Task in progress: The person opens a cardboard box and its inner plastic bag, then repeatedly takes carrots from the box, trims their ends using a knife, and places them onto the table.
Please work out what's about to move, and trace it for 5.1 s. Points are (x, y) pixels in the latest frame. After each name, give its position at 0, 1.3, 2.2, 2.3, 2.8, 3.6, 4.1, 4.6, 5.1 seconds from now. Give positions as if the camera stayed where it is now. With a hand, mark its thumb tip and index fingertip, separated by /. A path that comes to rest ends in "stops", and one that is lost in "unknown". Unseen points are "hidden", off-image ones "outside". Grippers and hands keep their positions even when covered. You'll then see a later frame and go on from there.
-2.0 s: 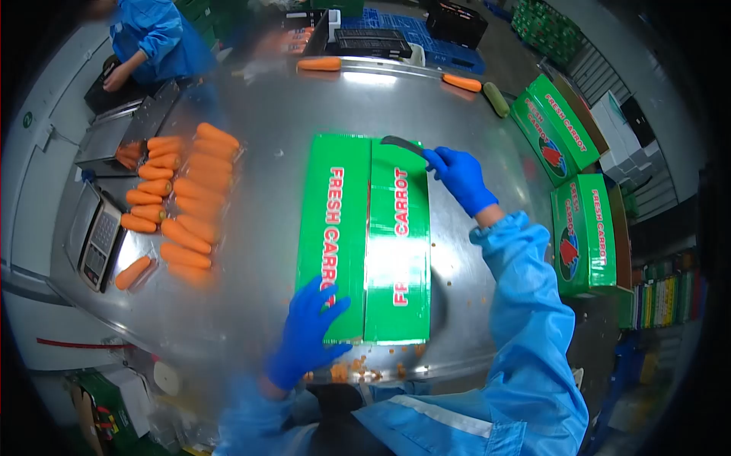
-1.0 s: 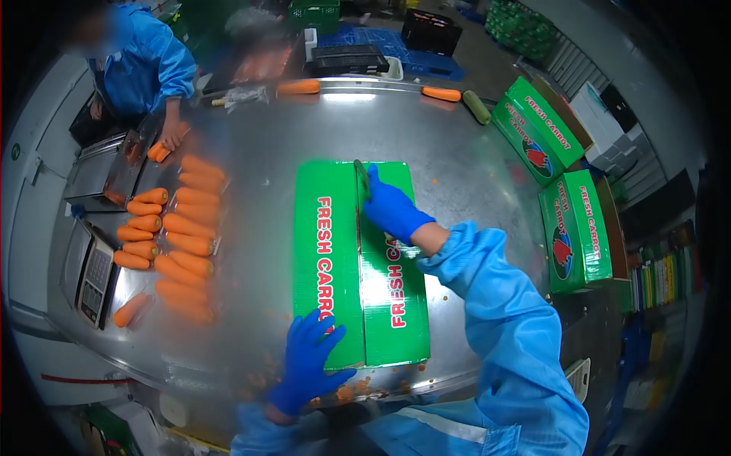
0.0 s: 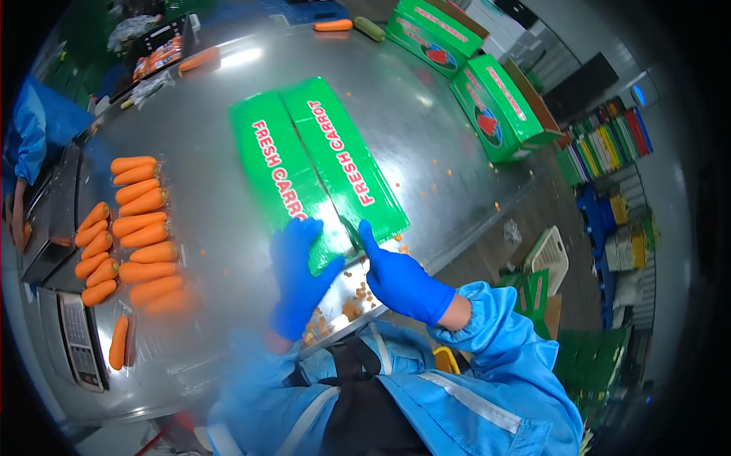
green cardboard carrot box: (316, 173) (314, 177) (315, 180) (313, 180) (314, 197) (305, 182) (305, 188) (299, 172) (303, 180)
curved knife: (353, 235) (451, 154) (410, 152) (386, 164) (437, 196) (299, 46) (315, 90) (310, 23) (314, 46)
red plastic liner bag: hidden (328, 168) (328, 168) (328, 168) (328, 168) (328, 168) (328, 168) (328, 168) (318, 142)
left hand: (335, 258)/(317, 228) (239, 243)/(238, 214) (287, 223)/(278, 195) (300, 223)/(296, 199) (350, 308)/(345, 258) (336, 283)/(340, 254) (338, 283)/(340, 256) (315, 224)/(283, 198) (349, 223)/(344, 213)
right hand: (374, 277)/(369, 224) (448, 187)/(447, 179) (415, 185)/(417, 163) (387, 182)/(390, 161) (440, 225)/(422, 216) (294, 68)/(292, 60) (328, 109)/(315, 82) (307, 39)/(310, 37) (313, 64)/(329, 48)

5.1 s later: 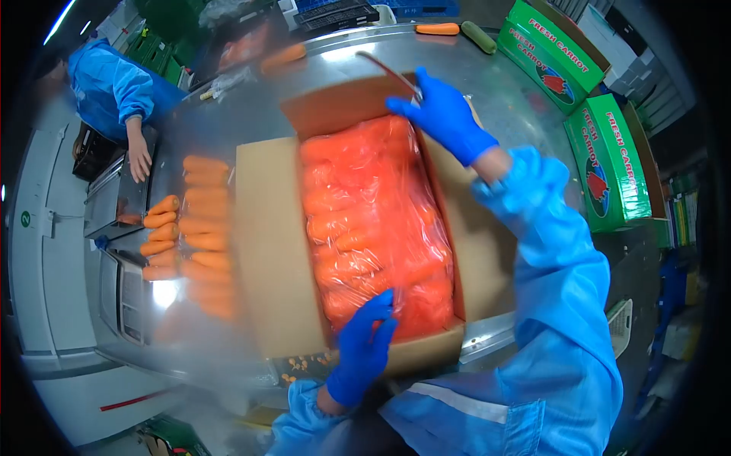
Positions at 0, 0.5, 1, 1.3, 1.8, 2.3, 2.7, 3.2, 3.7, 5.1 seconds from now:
green cardboard carrot box: (375, 228) (377, 238) (377, 238) (377, 238) (377, 238) (377, 238) (377, 238) (382, 253) (385, 252) (390, 228)
curved knife: (395, 75) (523, 149) (566, 260) (490, 278) (511, 277) (516, 288) (533, 318) (427, 354) (486, 347) (523, 349)
red plastic liner bag: (377, 228) (426, 247) (436, 240) (433, 258) (407, 252) (394, 268) (378, 293) (377, 294) (391, 285) (392, 244)
left hand: (391, 324)/(389, 311) (476, 342)/(490, 325) (428, 272)/(439, 260) (373, 297)/(374, 284) (389, 278)/(386, 273) (278, 329)/(273, 327) (287, 396)/(292, 392) (322, 382)/(334, 378) (352, 384)/(337, 372) (377, 340)/(375, 322)
right hand: (391, 103)/(417, 77) (528, 178)/(526, 176) (547, 284)/(562, 244) (492, 315)/(487, 283) (498, 292)/(487, 279) (499, 312)/(494, 306) (532, 313)/(539, 292) (427, 373)/(425, 366) (460, 360)/(461, 348) (488, 360)/(501, 339)

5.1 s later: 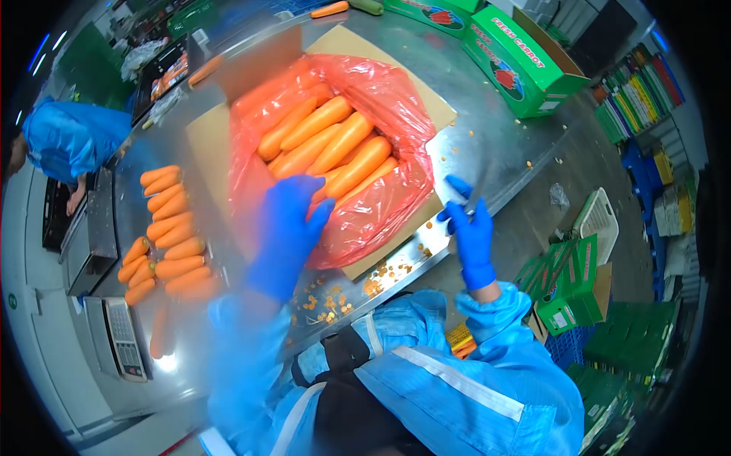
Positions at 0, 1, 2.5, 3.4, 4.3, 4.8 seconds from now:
curved knife: (477, 182) (307, 315) (193, 337) (215, 323) (230, 295) (233, 294)
carrot: (358, 168) (267, 321) (192, 354) (160, 321) (132, 243) (133, 247)
clear tray with a carrot: (160, 332) (160, 332) (160, 332) (153, 318) (127, 241) (127, 241)
left hand: (328, 204)/(318, 182) (278, 329)/(262, 304) (197, 365)/(174, 346) (171, 328)/(151, 308) (139, 250)/(125, 231) (203, 296)/(191, 265)
right hand: (450, 206)/(453, 184) (330, 315)/(315, 296) (199, 361)/(197, 344) (218, 345)/(220, 338) (227, 314)/(230, 308) (230, 315)/(231, 309)

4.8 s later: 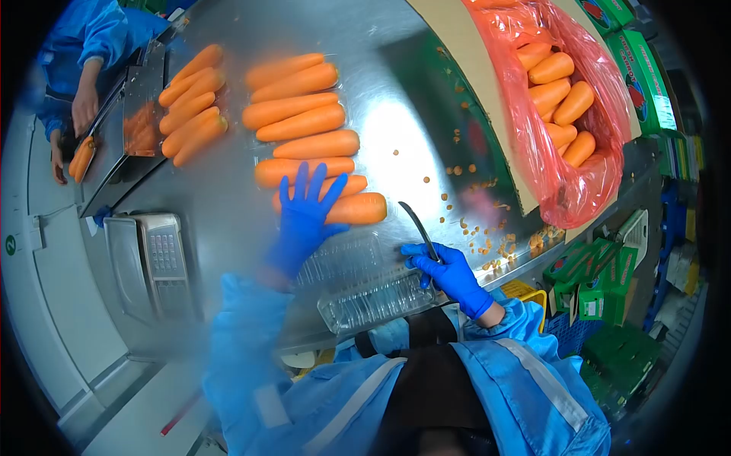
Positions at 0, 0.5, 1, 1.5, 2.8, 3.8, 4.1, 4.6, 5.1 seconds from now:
curved knife: (420, 230) (435, 225) (433, 227) (501, 257) (597, 103) (565, 250) (555, 235) (548, 292) (548, 280)
row of carrots in clear trays: (306, 142) (288, 58) (280, 43) stops
carrot: hidden hidden hidden (565, 104) (597, 103) (508, 246) (515, 260) (506, 271) (507, 268)
carrot: hidden hidden hidden (592, 117) (592, 106) (540, 270) (530, 281) (520, 293) (517, 291)
clear plastic tray: (338, 260) (338, 260) (337, 253) (322, 186) hidden hidden hidden hidden hidden
left hand: (346, 225)/(343, 179) (319, 111)/(310, 72) (332, 249)/(328, 235) (296, 194)/(297, 179) (621, 145)/(588, 100) (537, 283)/(492, 218) (551, 304)/(504, 231) (525, 300)/(521, 256) (517, 296)/(526, 257)
right hand: (415, 260)/(408, 250) (427, 252)/(419, 242) (428, 257)/(419, 247) (496, 281)/(487, 267) (597, 116)/(593, 91) (554, 292)/(542, 240) (543, 294)/(528, 251) (563, 288)/(568, 283) (564, 271)/(567, 269)

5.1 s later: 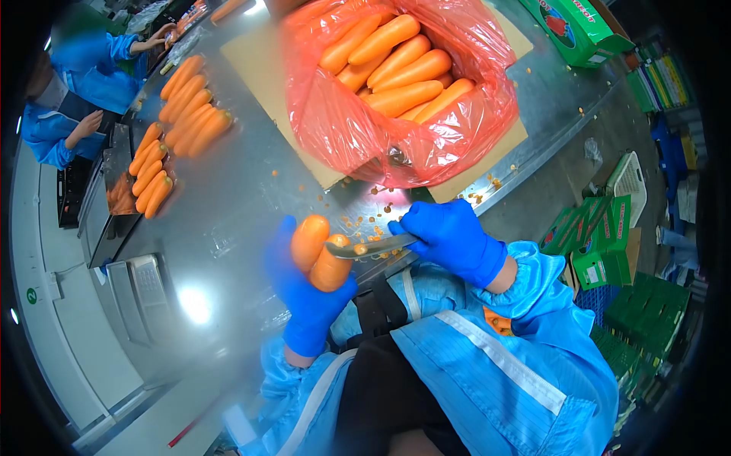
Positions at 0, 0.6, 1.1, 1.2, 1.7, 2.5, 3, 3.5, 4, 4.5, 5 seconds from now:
curved knife: (372, 247) (360, 255) (381, 209) (364, 217) (295, 241) (289, 222) (287, 214) (289, 233) (303, 239) (346, 230) (360, 227)
carrot: (308, 242) (334, 259) (320, 267) (311, 260) (252, 256) (238, 210) (236, 221) (159, 208) stops
carrot: (331, 263) (352, 287) (296, 291) (284, 281) (241, 277) (249, 222) (241, 233) (169, 215) stops
clear plastic tray: hidden hidden hidden hidden (211, 242) (230, 232) (237, 229) (163, 213) stops
left hand: (346, 270)/(296, 226) (371, 294)/(324, 240) (284, 286)/(306, 231) (258, 269)/(291, 221) (219, 272)/(232, 244) (236, 226)/(231, 205) (241, 252)/(215, 214) (181, 208)/(162, 204) (291, 284)/(285, 277) (283, 281)/(283, 270) (281, 279)/(281, 271)
right hand: (399, 235)/(404, 231) (382, 246)/(402, 243) (373, 244)/(367, 240) (352, 257)/(345, 240) (283, 289)/(277, 233) (259, 215)/(266, 194) (281, 233)/(284, 223) (291, 258)/(289, 248) (305, 265)/(302, 257) (344, 258)/(340, 249) (358, 254)/(352, 246)

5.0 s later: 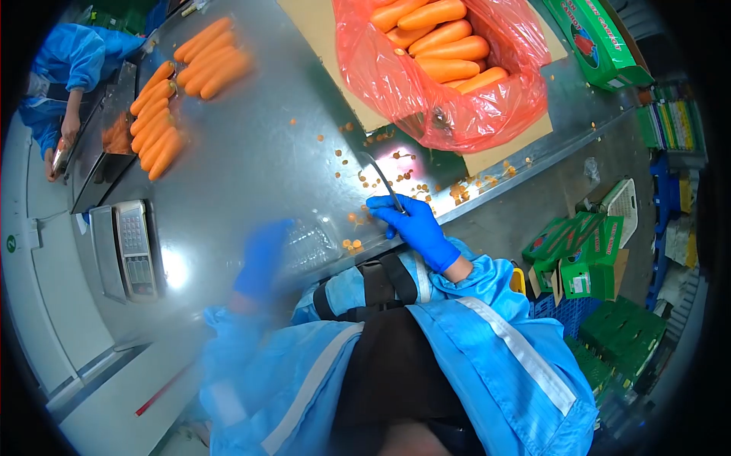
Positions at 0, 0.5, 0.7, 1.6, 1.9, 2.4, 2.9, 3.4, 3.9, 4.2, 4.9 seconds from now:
curved knife: (386, 185) (391, 185) (391, 186) (376, 189) (377, 191) (367, 199) (394, 201) (439, 31) outside (657, 119) (579, 249)
clear plastic tray: (303, 246) (255, 181) (246, 161) (235, 145) (245, 143) (239, 153) hidden hidden hidden hidden hidden
clear plastic tray: (304, 251) (272, 208) (258, 199) (258, 199) (258, 199) (258, 199) hidden hidden hidden hidden hidden
carrot: (432, 14) (432, 14) (432, 14) (432, 14) (432, 14) (432, 14) (432, 14) (432, 14) outside (608, 96) hidden
carrot: hidden hidden hidden hidden hidden hidden (448, 35) (448, 35) (448, 35) (448, 35) (463, 42)
left hand: (286, 233)/(288, 223) (237, 176)/(237, 171) (226, 159)/(228, 150) (230, 169)/(230, 165) (239, 169)/(234, 161) (267, 224)/(258, 208) (268, 210)/(265, 207) (314, 177)/(304, 158) (378, 102)/(378, 77) (447, 57)/(444, 36) (457, 63)/(449, 48)
right hand: (380, 212)/(373, 204) (385, 214)/(379, 205) (385, 212)/(379, 203) (375, 214)/(370, 206) (377, 217)/(372, 208) (370, 222)/(367, 214) (392, 219)/(385, 206) (458, 47)/(451, 21) outside (646, 104)/(637, 94) (570, 255)/(579, 247)

